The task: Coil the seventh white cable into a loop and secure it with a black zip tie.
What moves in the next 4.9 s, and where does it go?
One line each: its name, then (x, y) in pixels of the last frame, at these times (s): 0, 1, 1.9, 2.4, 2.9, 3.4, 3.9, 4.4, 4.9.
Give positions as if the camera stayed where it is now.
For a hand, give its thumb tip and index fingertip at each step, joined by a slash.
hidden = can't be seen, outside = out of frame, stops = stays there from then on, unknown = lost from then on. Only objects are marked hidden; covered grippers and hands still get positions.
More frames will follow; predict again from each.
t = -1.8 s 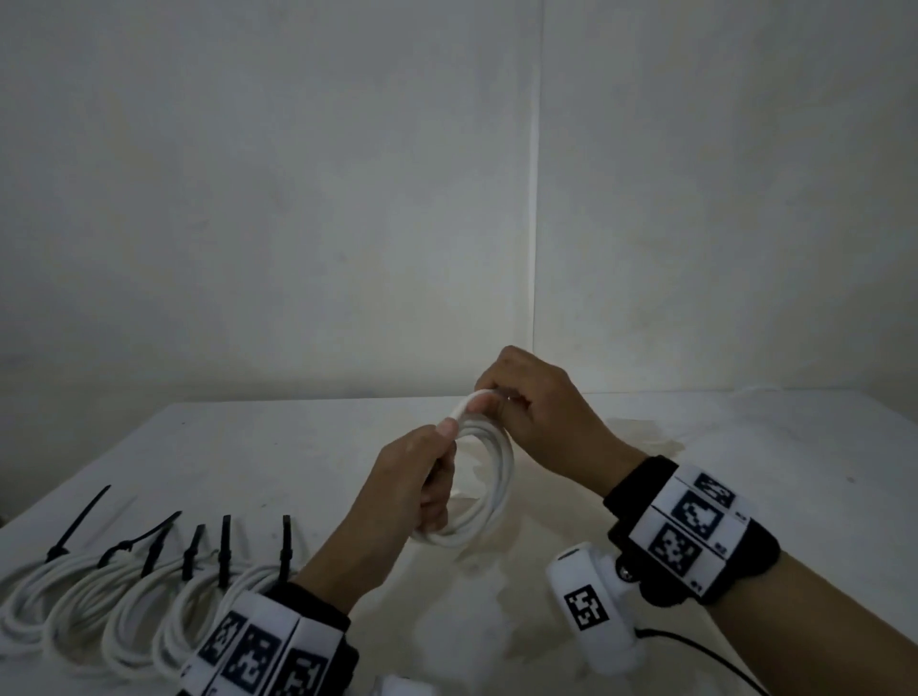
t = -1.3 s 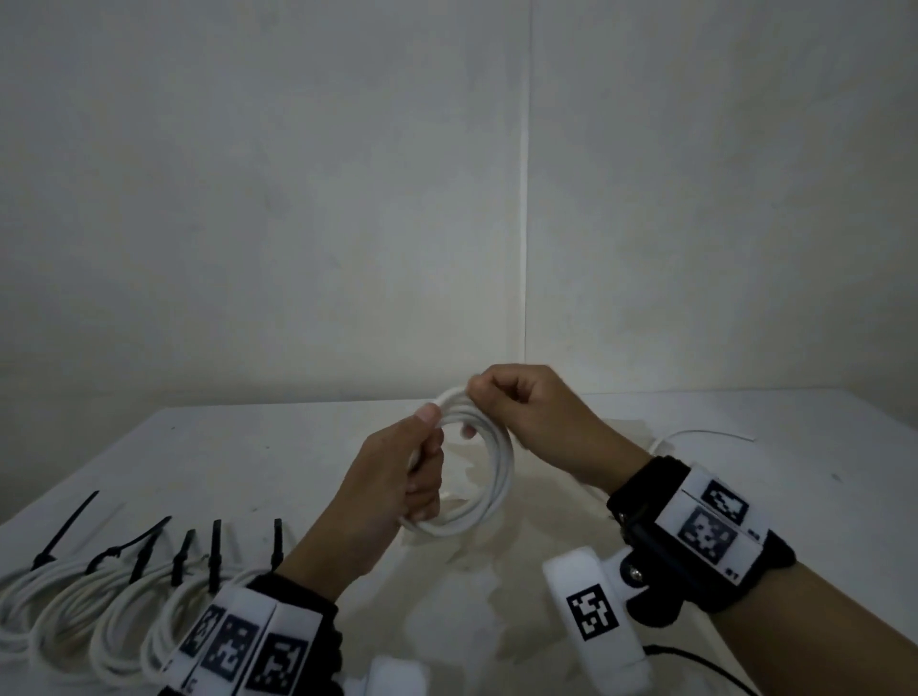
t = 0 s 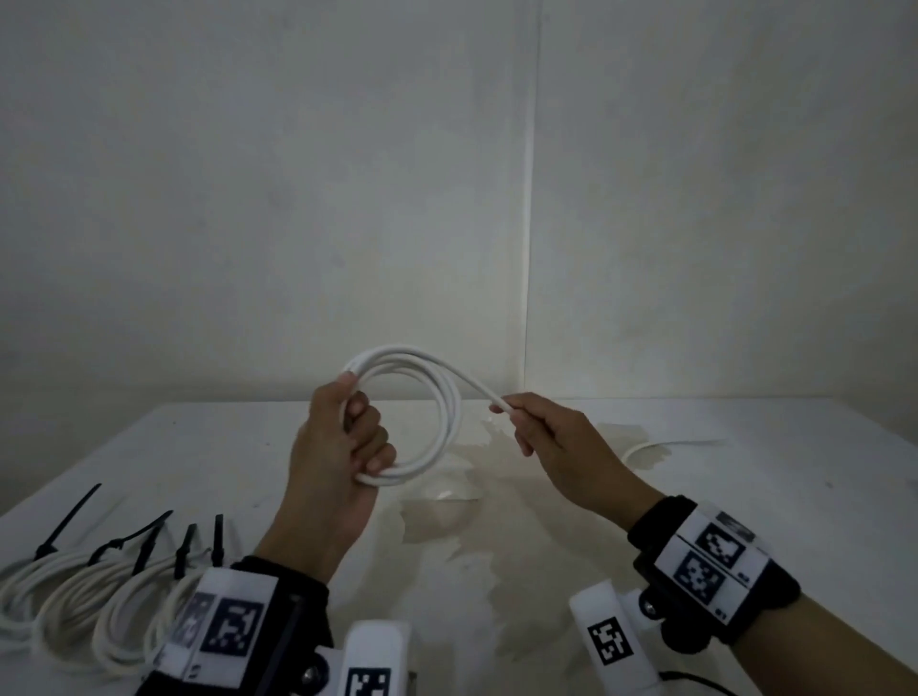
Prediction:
white cable: (404, 412) (345, 389) (472, 490) (469, 460) (492, 493) (482, 486) (480, 471) (484, 471) (399, 408)
left hand: (351, 370)/(354, 411) (323, 361)/(342, 398) (446, 418)/(451, 476) (398, 380)/(423, 449) (443, 410)/(452, 476) (432, 401)/(442, 465) (438, 414)/(462, 472) (444, 408)/(437, 468) (322, 355)/(349, 409)
right hand: (514, 407)/(488, 409) (421, 478)/(414, 484) (448, 423)/(465, 419) (483, 395)/(460, 423) (492, 373)/(496, 391) (521, 360)/(515, 390) (482, 414)/(497, 436) (487, 411)/(484, 437) (509, 439)/(487, 405)

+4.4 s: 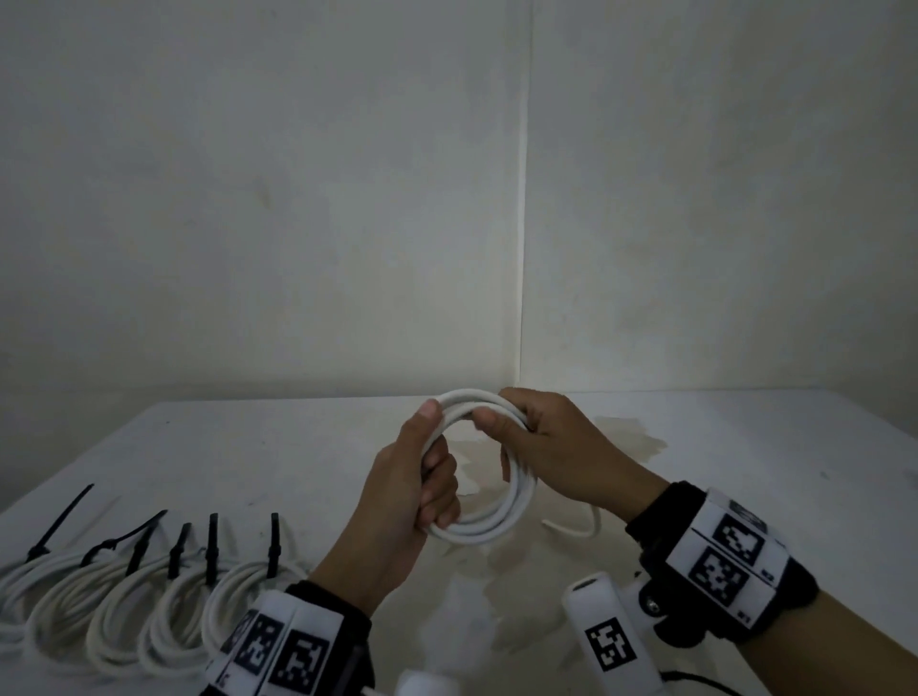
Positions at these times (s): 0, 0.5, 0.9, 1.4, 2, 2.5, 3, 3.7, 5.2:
white cable: (478, 466) (392, 404) (356, 401) (449, 412) (494, 512) (484, 481) (494, 482) (505, 471) (507, 462)
left hand: (436, 403)/(430, 464) (312, 351)/(341, 406) (275, 354)/(309, 401) (424, 399)/(469, 455) (456, 421)/(469, 498) (438, 398)/(450, 463) (445, 393)/(485, 424) (461, 407)/(486, 440) (474, 408)/(489, 433)
right hand: (480, 406)/(478, 432) (504, 434)/(481, 400) (497, 488)/(479, 458) (423, 478)/(437, 469) (483, 409)/(470, 406) (467, 440)/(465, 439) (503, 386)/(480, 447) (543, 342)/(515, 418) (524, 393)/(496, 406)

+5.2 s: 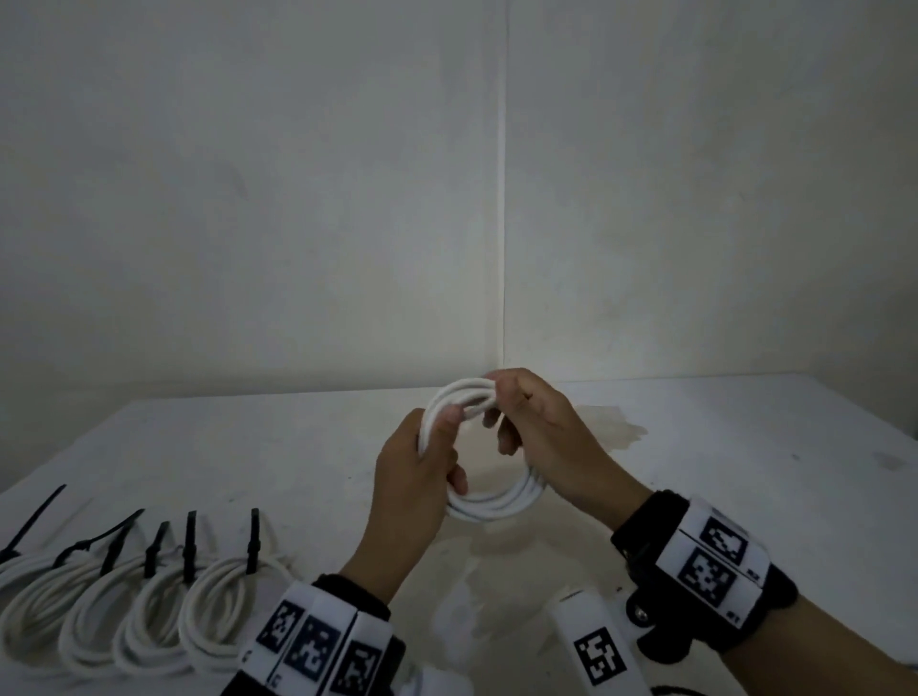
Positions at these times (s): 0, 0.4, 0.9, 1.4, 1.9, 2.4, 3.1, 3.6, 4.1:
white cable: (483, 451) (486, 460) (478, 443) (484, 489) (499, 465) (538, 493) (660, 515) (678, 506) (541, 466)
black zip tie: hidden hidden outside outside outside outside outside outside (611, 439)
left hand: (449, 398)/(466, 422) (457, 410)/(472, 447) (444, 389)/(458, 429) (451, 428)/(465, 434) (460, 408)/(484, 438) (504, 412)/(525, 467) (625, 430)/(630, 478) (645, 430)/(651, 474) (505, 402)/(514, 444)
right hand: (498, 382)/(472, 396) (489, 389)/(475, 405) (498, 383)/(481, 395) (480, 412)/(464, 420) (503, 381)/(497, 421) (529, 390)/(522, 429) (735, 452)/(731, 453) outside (622, 437)/(597, 431)

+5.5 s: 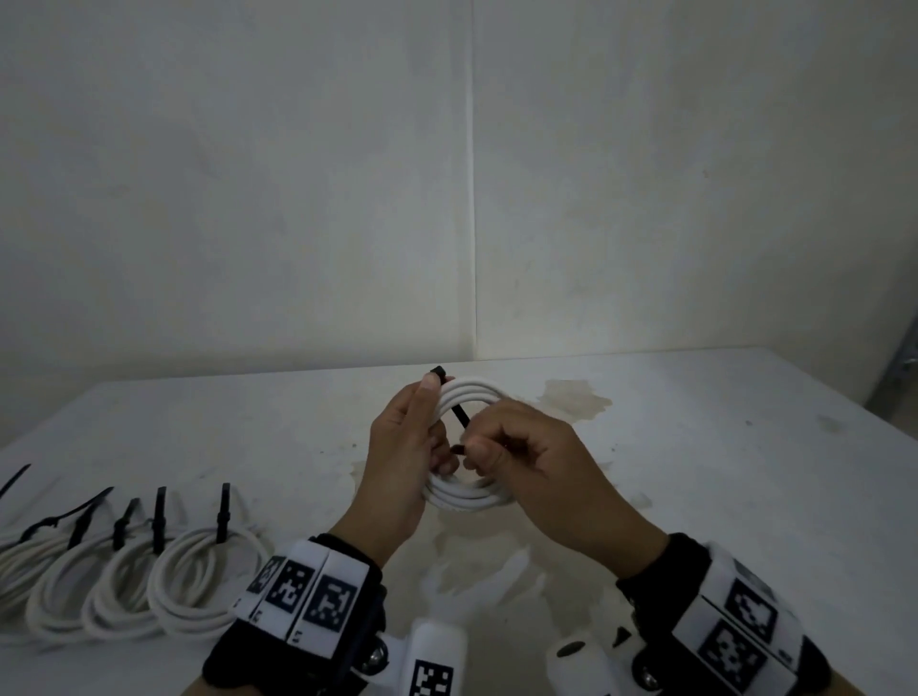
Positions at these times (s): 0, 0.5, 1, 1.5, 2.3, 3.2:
white cable: (465, 448) (466, 464) (470, 479) (458, 470) (497, 491) (425, 484)
black zip tie: (458, 410) (460, 419) (467, 433) (446, 401) (495, 397) (416, 404)
left hand: (432, 374)/(462, 386) (435, 383)/(469, 398) (452, 391)/(476, 404) (444, 392)/(464, 396) (498, 413)/(505, 435) (389, 416)/(418, 423)
right hand: (457, 439)/(464, 458) (466, 404)/(464, 426) (464, 399)/(465, 425) (446, 415)/(445, 426) (494, 324)/(490, 347) (435, 409)/(440, 451)

